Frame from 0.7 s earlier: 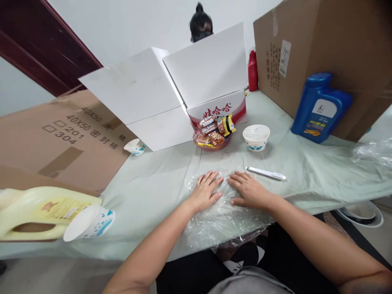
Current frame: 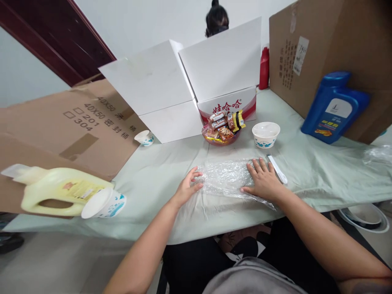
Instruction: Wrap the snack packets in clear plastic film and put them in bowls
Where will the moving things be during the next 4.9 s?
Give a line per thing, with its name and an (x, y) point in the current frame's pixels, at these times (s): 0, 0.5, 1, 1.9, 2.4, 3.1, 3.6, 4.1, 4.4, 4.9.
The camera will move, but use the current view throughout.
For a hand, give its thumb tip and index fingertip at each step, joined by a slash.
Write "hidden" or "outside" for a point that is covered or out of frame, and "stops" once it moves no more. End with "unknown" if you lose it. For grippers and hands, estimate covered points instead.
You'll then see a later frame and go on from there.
clear plastic film sheet: (228, 180) (228, 176) (222, 176) (219, 173) (213, 174) (220, 175) (221, 174) (219, 173) (220, 179) (218, 179)
left hand: (203, 183)/(199, 168) (202, 173)/(200, 174) (195, 174)/(194, 174) (192, 173)/(190, 173) (182, 171)/(180, 170) (215, 187)/(215, 171) (205, 194)/(204, 190) (191, 184)/(190, 184) (194, 180)/(192, 178) (186, 178)/(187, 174)
right hand: (240, 189)/(247, 164) (261, 163)/(247, 165) (245, 170)/(244, 167) (244, 162)/(246, 164) (243, 163)/(245, 164) (227, 188)/(226, 168) (247, 184)/(246, 183) (252, 171)/(249, 173) (251, 170)/(249, 170) (250, 170)/(252, 170)

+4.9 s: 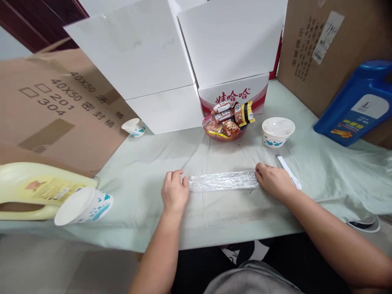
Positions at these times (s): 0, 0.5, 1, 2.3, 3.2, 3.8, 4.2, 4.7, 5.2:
clear plastic film sheet: (222, 180) (228, 181) (243, 209) (221, 183) (228, 187) (229, 186) (231, 190) (235, 185) (235, 190)
left hand: (185, 178)/(185, 174) (224, 199)/(222, 178) (249, 218)/(254, 211) (209, 178)/(206, 170) (230, 195)/(235, 188) (220, 192)/(227, 171) (228, 193)/(231, 193) (231, 196)/(233, 191) (233, 197)/(236, 190)
right hand: (258, 172)/(259, 172) (261, 173)/(260, 175) (262, 194)/(255, 193) (236, 197)/(229, 190) (232, 211)/(229, 212) (230, 178)/(233, 180) (227, 180)/(232, 180) (237, 185)/(237, 177) (245, 193)/(238, 187)

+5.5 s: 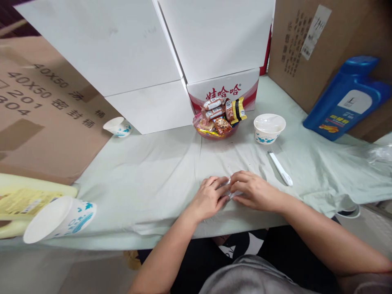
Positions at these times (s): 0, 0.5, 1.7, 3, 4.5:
red bowl of snack packets: (215, 127) (215, 127) (215, 127) (213, 125) (275, 107)
wrapped brown and yellow snack bundle: (224, 109) (224, 109) (224, 109) (225, 107) (291, 87)
white paper bowl with blue pattern: (269, 128) (269, 128) (283, 103) (292, 50) (292, 50)
left hand: (228, 197)/(233, 186) (224, 197)/(225, 196) (221, 191)/(222, 193) stops
right hand: (235, 194)/(231, 192) (233, 199)/(229, 195) (278, 110)/(278, 108) (231, 134)/(231, 131) (273, 121)/(280, 116)

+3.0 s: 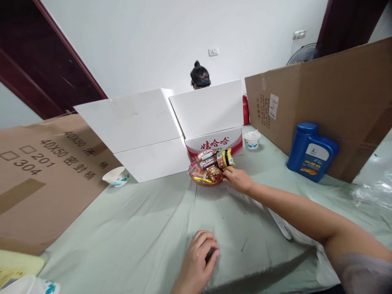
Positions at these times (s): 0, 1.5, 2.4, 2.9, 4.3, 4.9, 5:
red bowl of snack packets: (207, 173) (259, 155) (259, 144) (258, 139) stops
wrapped brown and yellow snack bundle: (216, 158) (265, 142) (263, 131) (257, 126) hidden (257, 127) (257, 127)
white paper bowl with blue pattern: (116, 176) (116, 176) (116, 176) (116, 176) (100, 180) (107, 176) (115, 180)
left hand: (215, 248)/(218, 253) (217, 249)/(217, 253) (216, 251)/(218, 252) (220, 255)/(221, 253) (114, 179)/(118, 176) (120, 179)/(125, 174) (126, 181)/(129, 173)
right hand: (224, 180)/(224, 177) (260, 166)/(265, 160) (266, 150)/(273, 149) (251, 153)/(250, 152) (155, 232)/(150, 234) stops

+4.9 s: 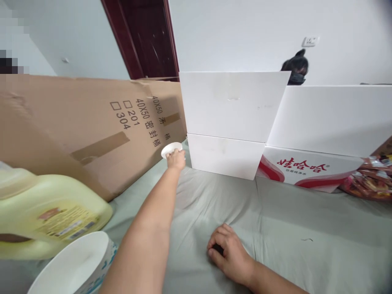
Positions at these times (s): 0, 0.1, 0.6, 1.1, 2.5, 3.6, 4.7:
white paper bowl with blue pattern: (172, 152) (177, 158) (157, 165) (172, 157) (154, 171) (165, 246) (318, 225)
white square plastic bowl: hidden hidden hidden (183, 146) (181, 163) (204, 212) (200, 211)
pile of assorted wrapped snack packets: hidden hidden (187, 136) (187, 136) (178, 152) (194, 199) (191, 198)
left hand: (181, 159)/(184, 155) (185, 163)/(188, 156) (170, 165)/(175, 163) (180, 165)/(185, 163) (177, 168)/(174, 165) (194, 238)/(195, 229) (176, 175)/(173, 172)
right hand: (213, 254)/(209, 255) (213, 253)/(209, 253) (211, 249)/(209, 253) (210, 247)/(210, 252) (211, 250)/(207, 254) outside outside

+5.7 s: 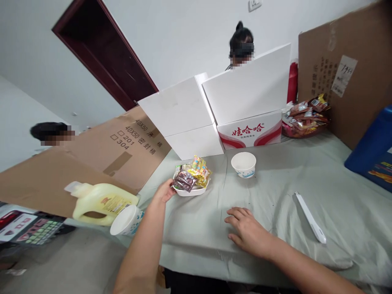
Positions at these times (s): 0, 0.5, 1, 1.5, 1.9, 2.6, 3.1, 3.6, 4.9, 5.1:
white square plastic bowl: (192, 186) (167, 180) (166, 171) (174, 143) (226, 167) (230, 166) stops
white utility knife: (311, 217) (311, 217) (311, 217) (311, 217) (311, 217) (311, 217) (310, 216) (283, 200) (267, 200) (288, 196)
wrapped yellow-orange snack bundle: (199, 171) (189, 191) (189, 191) (189, 191) (189, 191) (192, 186) (192, 183) (201, 187) (240, 198) (236, 196)
pile of assorted wrapped snack packets: (186, 179) (177, 193) (178, 185) stops
left hand: (178, 180)/(178, 182) (173, 184)/(172, 181) (169, 176)/(164, 165) (176, 157)/(171, 147) (214, 165)/(214, 168) (194, 196)/(191, 187) (196, 189)/(192, 182) (205, 191)/(199, 189) (227, 197)/(229, 194) (209, 184)/(205, 180)
right hand: (230, 237)/(224, 222) (229, 241)/(224, 229) (231, 241)/(225, 230) (229, 243)/(225, 230) (230, 244)/(226, 230) (233, 249)/(228, 231) (300, 203)/(307, 198) (284, 201)/(280, 197) (277, 204)/(272, 204) (280, 193)/(278, 187)

